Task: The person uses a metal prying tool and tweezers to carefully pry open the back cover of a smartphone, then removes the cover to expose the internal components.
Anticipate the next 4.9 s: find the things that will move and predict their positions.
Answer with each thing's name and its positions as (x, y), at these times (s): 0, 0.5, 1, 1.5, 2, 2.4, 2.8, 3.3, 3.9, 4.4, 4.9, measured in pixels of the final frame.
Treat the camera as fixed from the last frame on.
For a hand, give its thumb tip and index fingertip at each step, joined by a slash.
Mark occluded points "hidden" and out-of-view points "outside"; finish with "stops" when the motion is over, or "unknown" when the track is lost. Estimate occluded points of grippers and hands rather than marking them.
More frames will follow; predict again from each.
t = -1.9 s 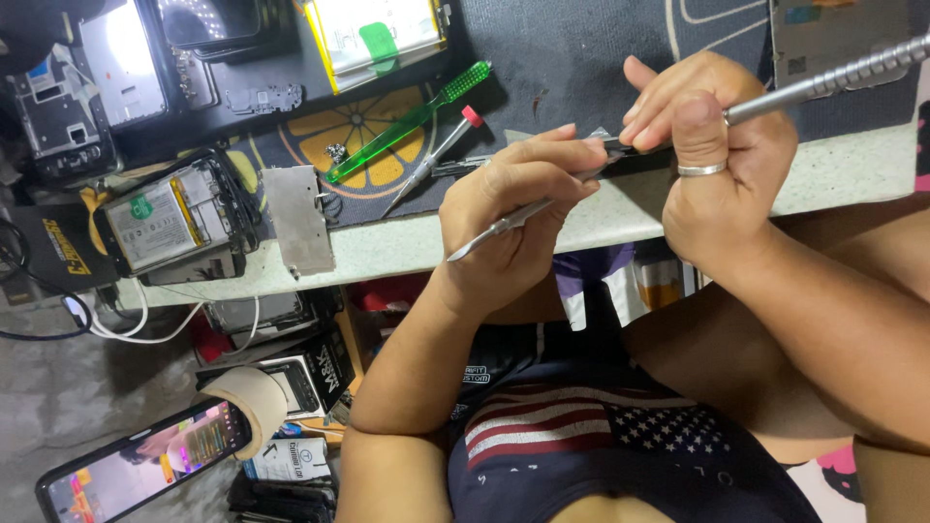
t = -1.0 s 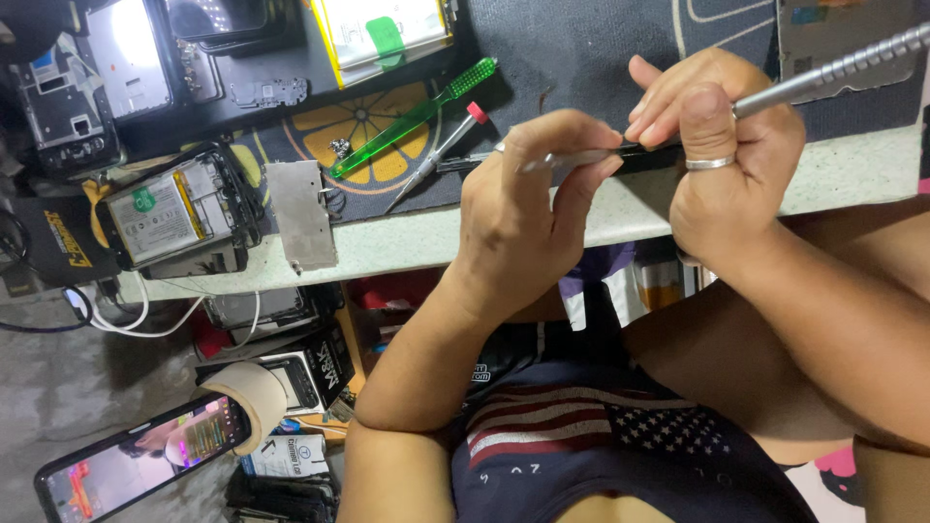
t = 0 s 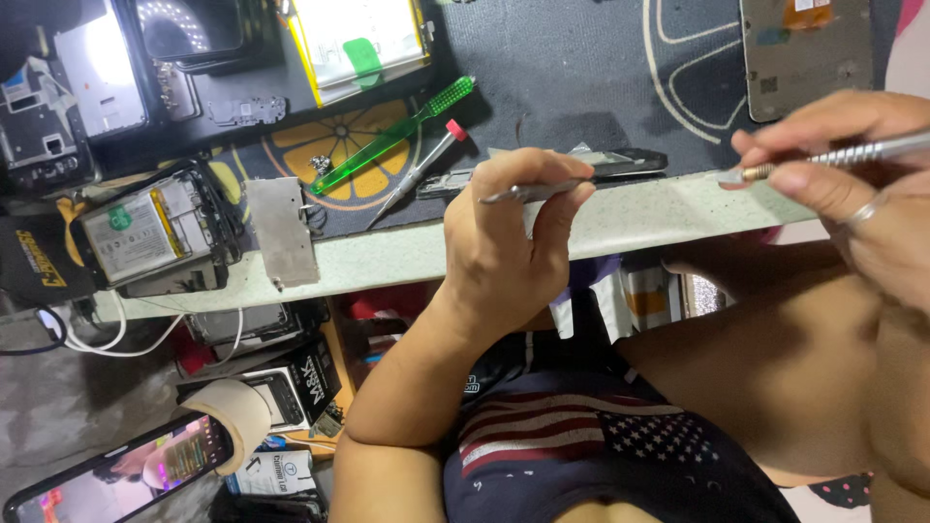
silver craft knife with ribbed handle: (872, 151) (845, 175) (789, 234) (776, 173) (757, 141) (675, 123) (679, 128) (749, 122) (785, 145) (784, 171) (749, 173)
slim metal pry tool: (535, 190) (535, 205) (536, 201) (531, 172) (509, 130) (490, 143) (488, 166) (520, 240) (524, 156) (516, 162) (505, 194)
black phone frame: (581, 164) (558, 156) (567, 162) (595, 173) (585, 149) (579, 142) (585, 148) (597, 156) (602, 164) (599, 160) (577, 175)
phone display panel with orange flex cable: (602, 179) (600, 180) (597, 184) (599, 182) (588, 158) (581, 152) (586, 157) (597, 163) (605, 173) (603, 171) (580, 185)
left hand: (586, 181)/(547, 164) (583, 189)/(551, 176) (581, 187)/(549, 176) (580, 176)/(543, 156) (566, 148)/(519, 121) (555, 151)/(503, 130) (560, 162)/(512, 154) (577, 195)/(557, 217) (580, 161)/(535, 141) (582, 164)/(536, 144) (558, 182)/(516, 169)
right hand: (783, 169)/(775, 149) (762, 192)/(790, 172) (666, 224)/(696, 195) (678, 189)/(708, 175) (691, 159)/(669, 147) (692, 113)/(668, 138) (704, 125)/(686, 136) (700, 130)/(680, 139) (715, 147)/(694, 147) (693, 167)/(698, 161) (646, 176)/(649, 163)

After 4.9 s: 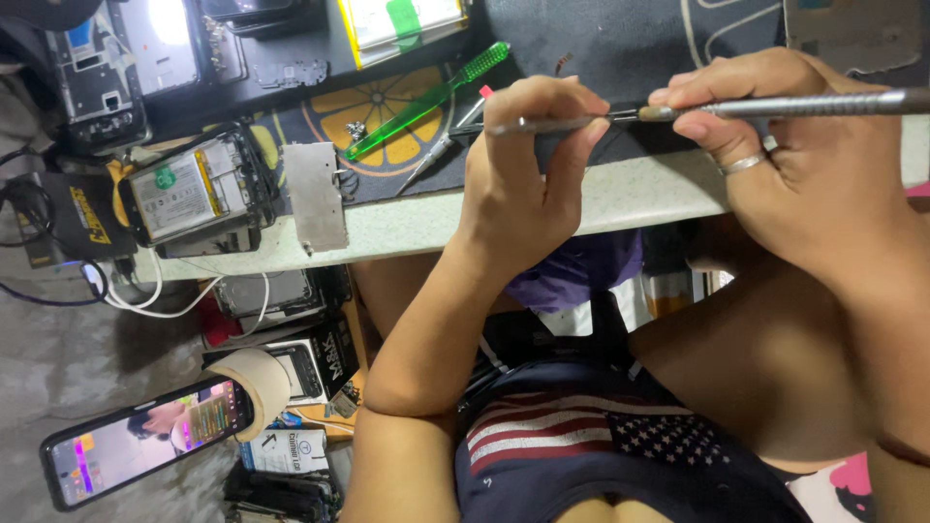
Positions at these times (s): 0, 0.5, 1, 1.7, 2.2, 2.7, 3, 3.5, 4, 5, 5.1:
silver craft knife with ribbed handle: (799, 106) (776, 90) (718, 94) (716, 83) (735, 23) (724, 72) (727, 70) (723, 78) (690, 89) (667, 79) (667, 66)
slim metal pry tool: (545, 125) (497, 109) (500, 113) (456, 110) (481, 92) (498, 104) (504, 105) (470, 92) (445, 69) (436, 136) (440, 129)
black phone frame: (619, 109) (584, 103) (566, 101) (544, 103) (573, 76) (575, 91) (572, 91) (560, 99) (535, 104) (518, 111) (521, 113)
phone display panel with orange flex cable: (620, 119) (586, 112) (569, 112) (545, 112) (573, 87) (575, 101) (572, 101) (560, 108) (535, 113) (519, 120) (523, 122)
left hand: (599, 116)/(559, 93) (554, 106)/(513, 86) (554, 111)/(511, 86) (511, 114)/(468, 74) (540, 90)/(492, 57) (554, 98)/(509, 53) (544, 102)/(516, 40) (518, 99)/(482, 49) (514, 92)/(466, 41) (489, 130)/(447, 89) (495, 129)/(454, 85)
right hand: (689, 113)/(693, 100) (682, 97)/(682, 84) (611, 108)/(614, 89) (609, 96)/(617, 98) (641, 54)/(641, 65) (619, 86)/(620, 83) (612, 80)/(619, 85) (608, 85)/(620, 87) (583, 100)/(594, 94) (583, 88)/(596, 93) (576, 87)/(589, 87)

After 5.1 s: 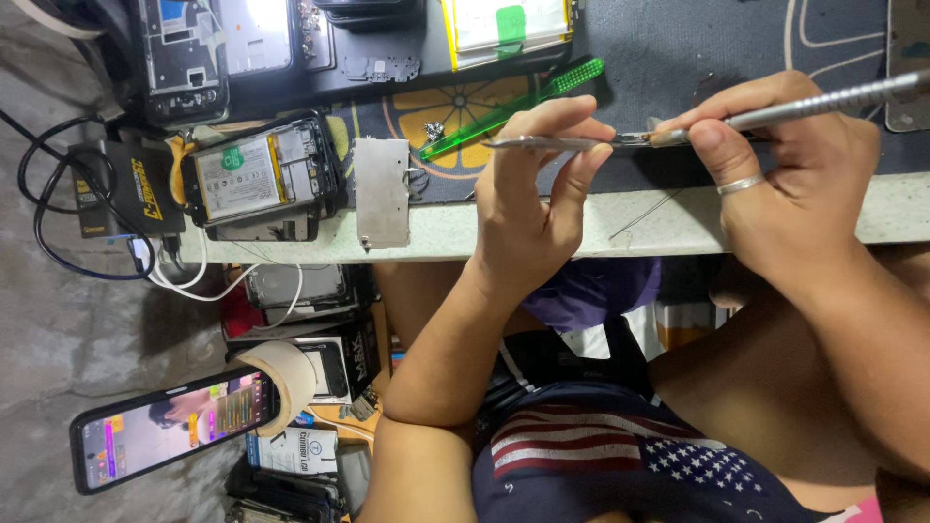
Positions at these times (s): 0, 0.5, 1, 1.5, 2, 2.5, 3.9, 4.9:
silver craft knife with ribbed handle: (789, 110) (804, 89) (810, 89) (737, 125) (752, 112) (752, 111) (743, 111) outside
slim metal pry tool: (549, 142) (576, 157) (558, 144) (545, 122) (519, 122) (498, 135) (497, 136) (530, 151)
black phone frame: (632, 137) (644, 137) (640, 136) (700, 145) (705, 142) (704, 142) (703, 137) (723, 128)
phone display panel with orange flex cable: (632, 145) (644, 145) (640, 144) (672, 147) (704, 150) (705, 149) (706, 145) (724, 142)
left hand: (600, 149)/(579, 103) (620, 149)/(606, 119) (603, 142)/(597, 105) (598, 138)/(580, 107) (582, 139)/(549, 103) (569, 149)/(526, 115) (558, 152)/(528, 129) (586, 147)/(566, 128)
right hand: (692, 119)/(699, 121) (685, 115)/(690, 115) (681, 112)/(692, 121) (637, 138)/(647, 137) (648, 135)/(654, 132) (644, 127)/(655, 131) (650, 125)/(653, 131) outside

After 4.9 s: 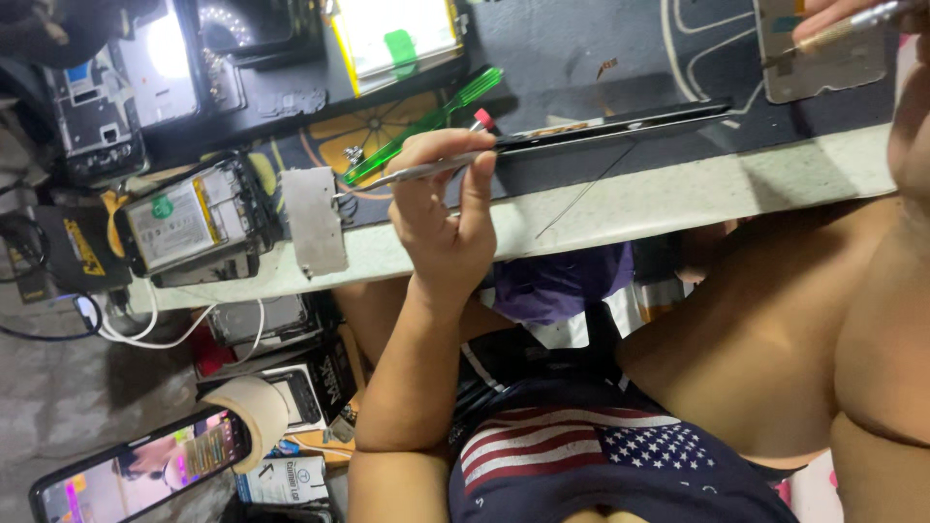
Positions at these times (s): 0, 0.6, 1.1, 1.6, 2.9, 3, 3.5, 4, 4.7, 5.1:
silver craft knife with ribbed handle: (857, 23) (905, 103) (858, 136) (836, 136) (822, 54) (821, 49) (794, 28) (774, 82) (648, 250) (637, 254)
slim metal pry tool: (433, 167) (442, 191) (459, 204) (461, 220) (512, 237) (512, 245) (498, 256) (498, 263) (511, 266) (518, 264)
black phone frame: (610, 122) (629, 135) (631, 123) (621, 150) (624, 132) (624, 125) (618, 99) (609, 91) stops
phone display panel with orange flex cable: (613, 135) (638, 140) (639, 132) (627, 133) (624, 133) (625, 138) (628, 153) (621, 163) (612, 176) (611, 180)
left hand: (489, 155)/(461, 141) (505, 161)/(464, 153) (518, 159)/(484, 153) (525, 168)/(489, 164) (540, 189)/(534, 187) (540, 192)/(536, 190) (526, 198)/(526, 194) (524, 205)/(524, 202) (526, 228)/(530, 221) (530, 236)/(536, 226)
right hand: (872, 26)/(819, 68) (862, 106)/(835, 112) (845, 153)/(836, 138) (764, 174)/(780, 174) (762, 77)/(764, 91) (758, 70)/(759, 77) (742, 42)/(749, 31) (702, 107)/(717, 101) (703, 217)/(642, 183) (688, 221)/(628, 191)

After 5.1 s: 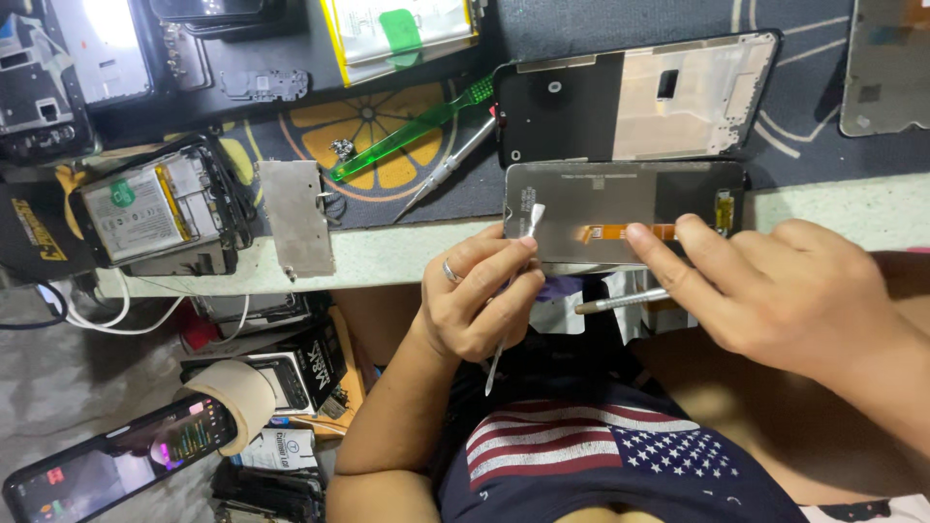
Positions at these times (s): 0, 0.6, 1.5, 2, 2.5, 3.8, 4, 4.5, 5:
silver craft knife with ribbed handle: (647, 296) (756, 274) (748, 72) (750, 72) (751, 71) (711, 164) (734, 186) (734, 115) hidden
slim metal pry tool: (511, 305) (438, 304) (517, 272) (539, 261) (555, 300) (488, 270) (478, 222) (476, 190) (474, 158)
phone display panel with orange flex cable: (625, 212) (636, 182) (645, 57) (615, 156) (655, 99) (638, 211) (657, 233) (626, 266) outside
left hand: (526, 270)/(534, 264) (466, 246)/(458, 236) (627, 246)/(581, 124) (636, 248)/(557, 98) (630, 220)/(628, 155) (541, 178)/(515, 126) (552, 186)/(542, 155) (569, 194)/(584, 173) (541, 169)/(557, 163)
right hand: (709, 263)/(643, 225) (726, 230)/(725, 177) (677, 121)/(660, 55) (692, 166)/(604, 172) (708, 124)/(683, 97) (688, 225)/(665, 197) (697, 236)/(672, 205) (712, 178)/(698, 151) outside

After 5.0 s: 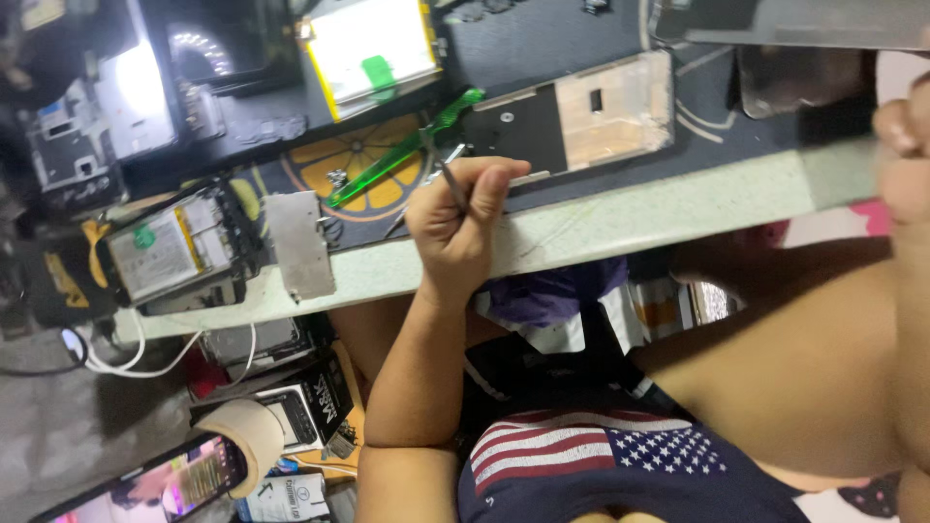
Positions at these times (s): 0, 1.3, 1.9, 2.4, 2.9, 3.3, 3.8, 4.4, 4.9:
silver craft knife with ribbed handle: hidden (780, 83) (744, 89) (790, 96) (796, 83) (793, 82) (680, 160) hidden hidden
slim metal pry tool: (446, 171) (526, 171) (540, 165) (548, 166) (551, 169) (559, 179) (581, 245) (478, 141) (498, 152)
phone display panel with orange flex cable: (792, 22) (627, 177) (607, 191) (610, 195) (621, 192) (629, 193) (613, 290) (782, 95) (797, 46)
left hand: (500, 174)/(515, 171) (564, 203)/(538, 206) (552, 202)/(545, 205) (558, 201)/(552, 203) (560, 202)/(555, 205) (570, 211)/(557, 216) (571, 283)/(546, 277) (500, 176)/(514, 191) (523, 186)/(523, 197)
right hand: (863, 72)/(870, 63) (706, 117)/(705, 85) (685, 126)/(676, 95) (693, 126)/(699, 119) (686, 125)/(725, 100) (687, 123)/(714, 85) (662, 225)/(641, 186) (807, 111)/(779, 117) (839, 68)/(815, 98)

